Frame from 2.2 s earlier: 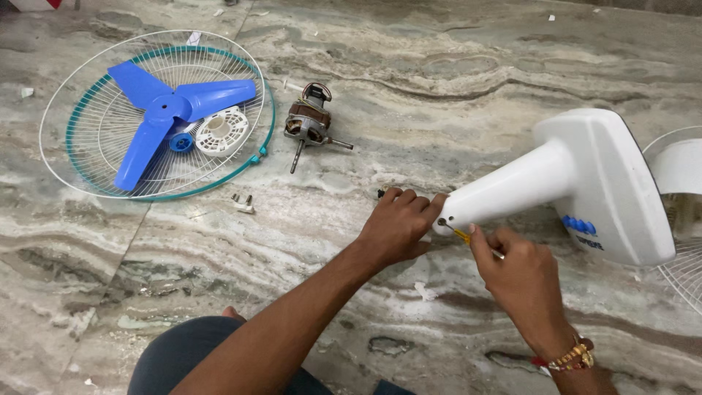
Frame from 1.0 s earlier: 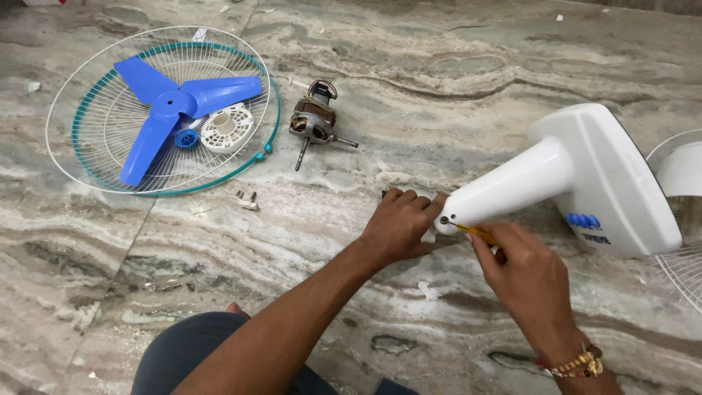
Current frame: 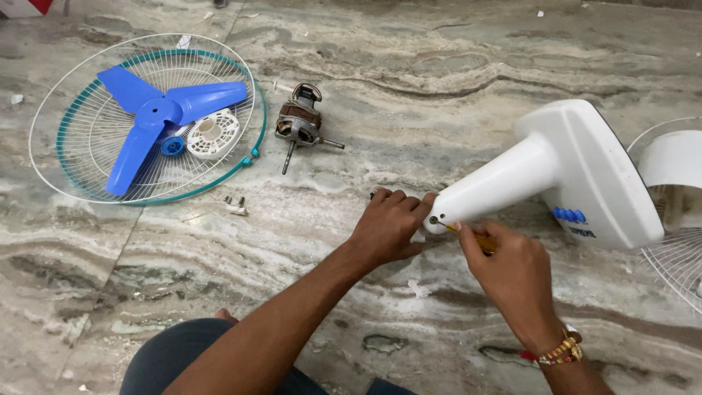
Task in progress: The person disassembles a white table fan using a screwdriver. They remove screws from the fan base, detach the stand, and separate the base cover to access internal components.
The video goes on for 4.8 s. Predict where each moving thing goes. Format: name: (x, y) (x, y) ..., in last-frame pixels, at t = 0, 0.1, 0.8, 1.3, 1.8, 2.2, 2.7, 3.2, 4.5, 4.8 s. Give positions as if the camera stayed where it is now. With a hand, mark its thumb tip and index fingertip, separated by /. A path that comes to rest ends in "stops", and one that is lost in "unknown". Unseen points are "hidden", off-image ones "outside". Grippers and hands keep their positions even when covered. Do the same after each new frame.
right hand: (460, 228)/(473, 233) (462, 228)/(474, 231) (463, 233)/(478, 234) (468, 232)/(481, 236) (466, 237)/(477, 232) (459, 241)/(469, 234) (465, 226)/(478, 231) (469, 238)/(479, 224) (451, 244)/(464, 232) (460, 235)/(479, 244)

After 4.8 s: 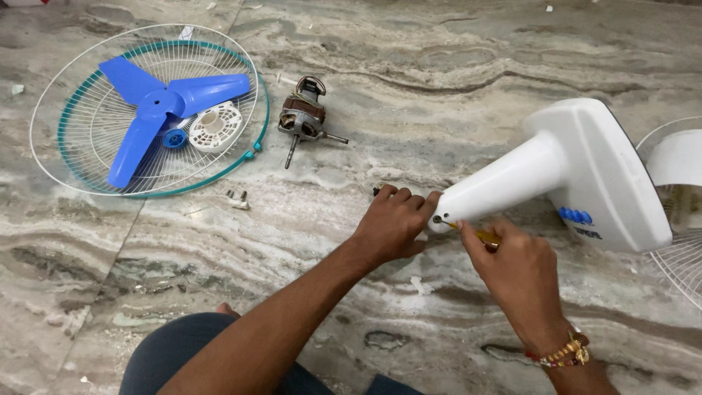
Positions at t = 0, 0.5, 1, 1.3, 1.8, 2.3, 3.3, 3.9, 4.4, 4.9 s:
right hand: (464, 232)/(484, 241) (458, 233)/(479, 232) (464, 241)/(476, 229) (466, 248)/(473, 234) (465, 238)/(469, 229) (463, 230)/(471, 240) (463, 232)/(468, 238) (476, 227)/(484, 230) (466, 240)/(479, 226) (456, 239)/(469, 231)

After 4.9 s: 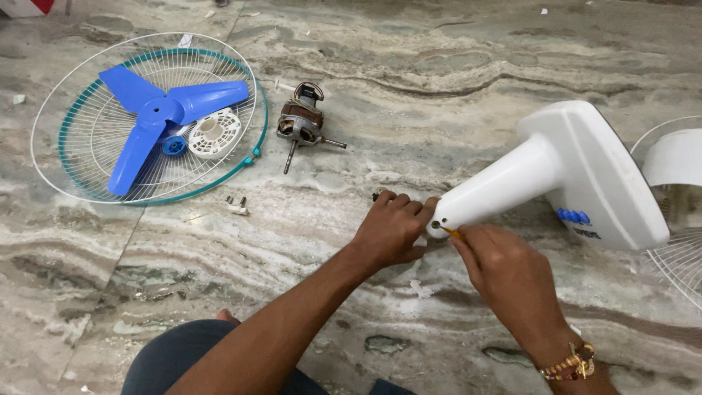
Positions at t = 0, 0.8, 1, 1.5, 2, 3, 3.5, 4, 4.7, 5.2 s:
white fan stand with base: (554, 169) (553, 169) (556, 170) (554, 168) (554, 165) (555, 166) (520, 160) (495, 157) (450, 162) (456, 167)
yellow screwdriver: (457, 235) (475, 233) (475, 230) (468, 232) (479, 230) (470, 231) (503, 235) (546, 273) (510, 281) (517, 313)
left hand: (418, 247)/(431, 199) (423, 247)/(432, 193) (424, 247)/(432, 193) (418, 243)/(430, 194) (424, 246)/(430, 193) (424, 248)/(430, 194) (396, 236)/(411, 189) (363, 230)/(382, 176) (332, 239)/(348, 181) (333, 233)/(351, 184)
right hand: (453, 243)/(465, 235) (467, 231)/(493, 220) (472, 234)/(489, 229) (464, 234)/(489, 246) (471, 231)/(488, 225) (468, 215)/(476, 250) (503, 215)/(511, 254) (530, 265)/(550, 296) (516, 304)/(528, 295) (542, 262)/(552, 273)

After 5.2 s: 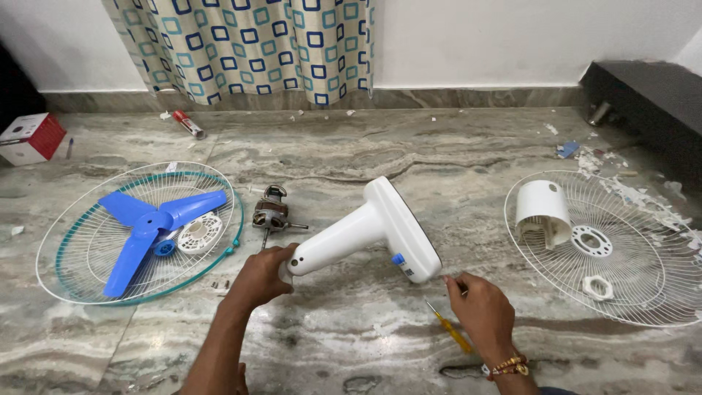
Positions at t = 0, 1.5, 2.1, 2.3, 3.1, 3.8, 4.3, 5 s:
white fan stand with base: (375, 225) (413, 218) (421, 220) (421, 222) (445, 245) (415, 232) (392, 219) (381, 218)
left hand: (290, 292)/(300, 250) (365, 305)/(367, 263) (357, 301)/(363, 256) (360, 296)/(363, 256) (362, 304)/(364, 278) (354, 291)/(350, 292) (352, 280)/(353, 295) (357, 296)/(352, 297)
right hand: (447, 282)/(457, 290) (390, 275)/(378, 244) (394, 275)/(381, 246) (395, 276)/(380, 245) (395, 290)/(378, 261) (373, 280)/(369, 256) (384, 276)/(389, 249) (371, 288)/(390, 251)

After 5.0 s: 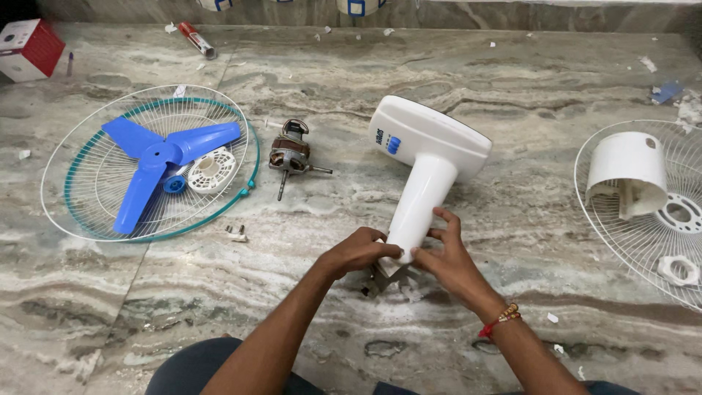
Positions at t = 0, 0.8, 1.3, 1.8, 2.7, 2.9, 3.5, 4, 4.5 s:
white fan stand with base: (432, 169) (441, 166) (447, 169) (474, 182) (484, 185) (480, 179) stops
left hand: (397, 254)/(389, 254) (407, 246)/(391, 250) (417, 250)/(385, 247) (413, 262)/(394, 245) (412, 255)/(395, 235) (396, 235)/(401, 224) (403, 236)/(403, 223) stops
right hand: (415, 248)/(440, 209) (412, 240)/(408, 235) (412, 243)/(406, 241) (411, 237)/(409, 238) (416, 239)/(413, 239) (421, 243)/(423, 240) (437, 257)/(430, 235) stops

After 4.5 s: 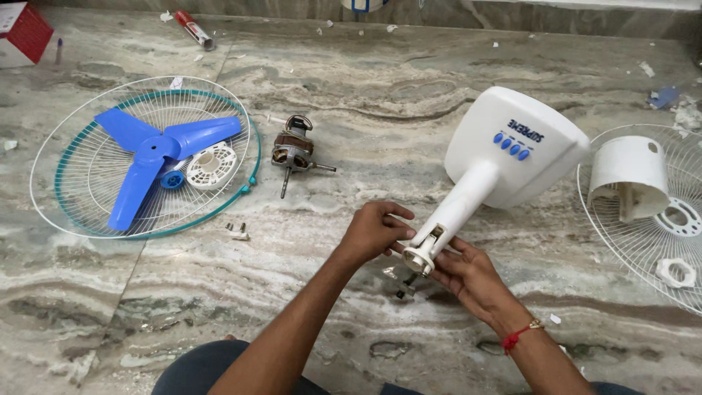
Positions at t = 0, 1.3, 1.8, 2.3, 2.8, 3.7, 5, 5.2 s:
white fan stand with base: (486, 176) (488, 175) (484, 170) (479, 168) (474, 171) (467, 167) (476, 167) (478, 168)
left hand: (410, 233)/(409, 218) (416, 230)/(421, 225) (414, 230)/(419, 223) (410, 231)/(413, 227) (406, 237)/(406, 236) (405, 240)/(407, 238) (427, 242)/(410, 233) (424, 248)/(411, 235)
right hand: (440, 254)/(435, 235) (444, 249)/(436, 235) (447, 246)/(440, 233) (440, 247)/(436, 235) (433, 253)/(435, 239) (435, 251)/(439, 239) (476, 251)/(473, 238) (486, 298)/(507, 287)

